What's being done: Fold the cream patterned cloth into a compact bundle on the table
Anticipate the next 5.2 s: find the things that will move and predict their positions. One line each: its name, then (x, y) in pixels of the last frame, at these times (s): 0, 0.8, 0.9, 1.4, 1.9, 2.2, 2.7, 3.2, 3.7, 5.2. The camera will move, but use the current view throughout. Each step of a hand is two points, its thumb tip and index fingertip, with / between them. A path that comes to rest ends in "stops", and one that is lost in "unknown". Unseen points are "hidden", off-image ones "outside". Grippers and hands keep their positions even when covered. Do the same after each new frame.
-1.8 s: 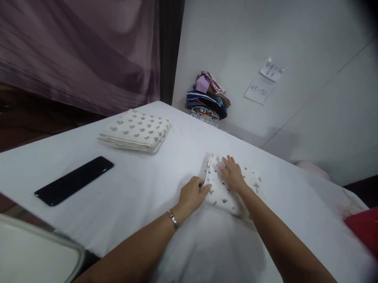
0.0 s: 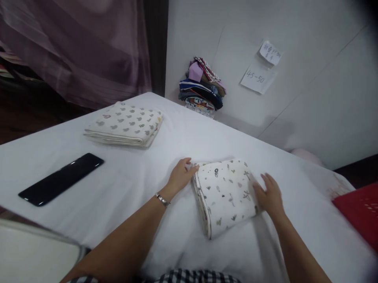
cream cloth with small animal print: (227, 194) (257, 196) (257, 196) (262, 197) stops
left hand: (197, 166)/(192, 160) (227, 193)/(218, 200) (228, 194)/(220, 200) (237, 211)/(229, 207) (234, 213)/(235, 212) (233, 213)/(233, 213) (233, 212)/(230, 210) stops
right hand: (254, 184)/(259, 175) (274, 168)/(277, 164) (266, 171)/(265, 169) (244, 216)/(242, 211) (243, 213)/(239, 212) (246, 211)/(242, 214) (243, 212)/(241, 215) (242, 211)/(239, 212) (243, 215)/(239, 211) (239, 214)/(236, 212)

